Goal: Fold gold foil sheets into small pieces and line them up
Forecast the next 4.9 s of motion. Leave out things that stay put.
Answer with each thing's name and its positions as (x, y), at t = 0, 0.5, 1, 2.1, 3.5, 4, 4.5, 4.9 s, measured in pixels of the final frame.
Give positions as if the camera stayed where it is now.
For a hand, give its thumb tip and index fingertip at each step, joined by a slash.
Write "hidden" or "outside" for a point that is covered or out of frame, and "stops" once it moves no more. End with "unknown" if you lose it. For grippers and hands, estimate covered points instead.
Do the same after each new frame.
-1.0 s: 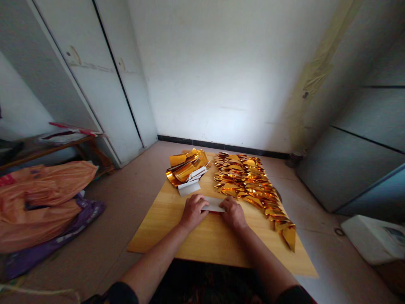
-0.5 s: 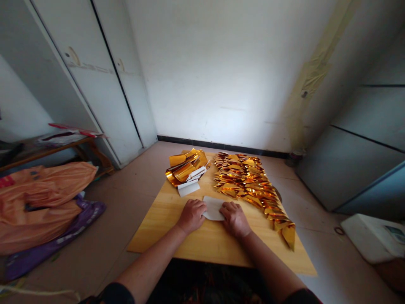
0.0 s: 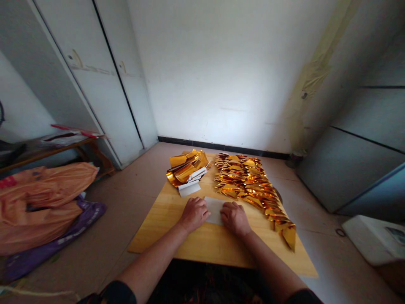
left hand: (209, 213)/(206, 215) (207, 210)/(207, 213) (208, 211)/(208, 213) (206, 217)/(209, 215) (212, 220)/(215, 216) (213, 216)/(214, 216) (210, 224)/(214, 219) (209, 224)/(214, 219)
right hand: (223, 213)/(223, 218) (221, 210)/(220, 202) (222, 207)/(218, 206) (221, 218)/(220, 220) (220, 216)/(218, 214) stops

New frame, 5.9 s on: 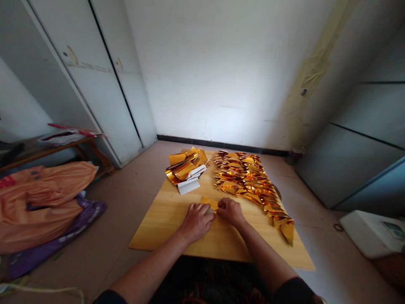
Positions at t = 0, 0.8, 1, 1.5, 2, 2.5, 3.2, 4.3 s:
left hand: (211, 221)/(215, 217) (208, 210)/(209, 211) (208, 210)/(210, 214) (211, 216)/(211, 214) (211, 213)/(211, 213) (205, 217)/(210, 216) (203, 221)/(210, 218) (209, 216)/(209, 218)
right hand: (221, 209)/(219, 208) (217, 216)/(213, 219) (216, 216)/(214, 217) (214, 215)/(213, 215) (215, 214)/(212, 214) (213, 211)/(212, 213) (215, 208)/(216, 209) (218, 206)/(215, 208)

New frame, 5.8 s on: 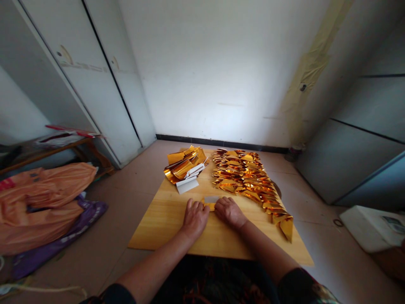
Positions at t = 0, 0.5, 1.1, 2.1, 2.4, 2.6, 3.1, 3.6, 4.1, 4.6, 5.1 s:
left hand: (205, 210)/(206, 212) (205, 213)/(208, 211) (206, 219)/(210, 213) stops
right hand: (215, 209)/(218, 211) (218, 207)/(216, 210) (216, 206)/(218, 207) (217, 205)/(218, 206) (219, 205)/(218, 206) (219, 205)/(218, 205) (220, 203)/(217, 203) (220, 202)/(217, 201) (214, 215)/(213, 216) (214, 211)/(213, 212) (215, 209)/(209, 210)

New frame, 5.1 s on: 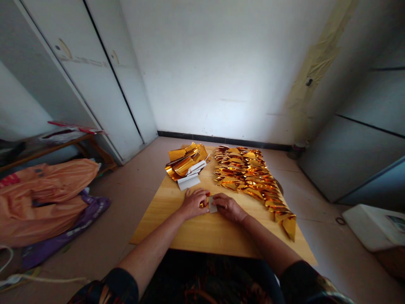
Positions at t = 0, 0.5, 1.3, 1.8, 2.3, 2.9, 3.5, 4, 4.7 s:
left hand: (208, 210)/(205, 207) (208, 210)/(205, 207) (208, 208)/(206, 207) (209, 207)/(207, 206) (209, 207)/(206, 206) (208, 204)/(206, 204) (201, 204)/(206, 197) (205, 201)/(207, 198) (204, 202)/(206, 202)

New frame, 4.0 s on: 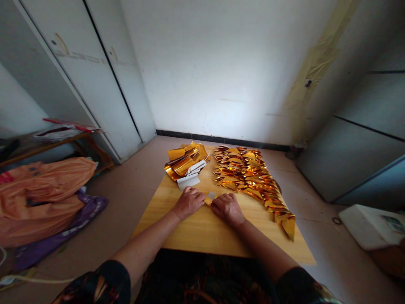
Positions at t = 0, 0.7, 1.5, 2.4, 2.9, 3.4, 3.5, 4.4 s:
right hand: (213, 205)/(214, 206) (213, 205)/(215, 208) (211, 205)/(216, 207) (217, 202)/(216, 204) (221, 199)/(219, 198) stops

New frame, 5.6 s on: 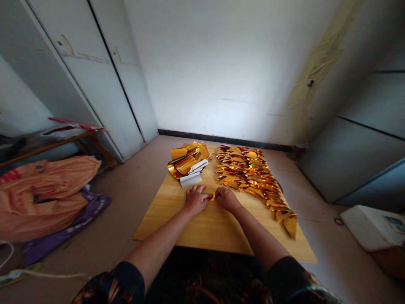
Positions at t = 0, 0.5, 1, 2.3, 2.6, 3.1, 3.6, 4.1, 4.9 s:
left hand: (206, 198)/(212, 198) (204, 199)/(211, 196) (205, 199)/(212, 196) (206, 199)/(212, 196) (205, 199)/(212, 196) (204, 199)/(212, 196) (204, 200)/(206, 200) (204, 200)/(205, 202) (209, 202)/(210, 198)
right hand: (219, 197)/(215, 198) (210, 198)/(214, 194) (218, 199)/(218, 197) unknown

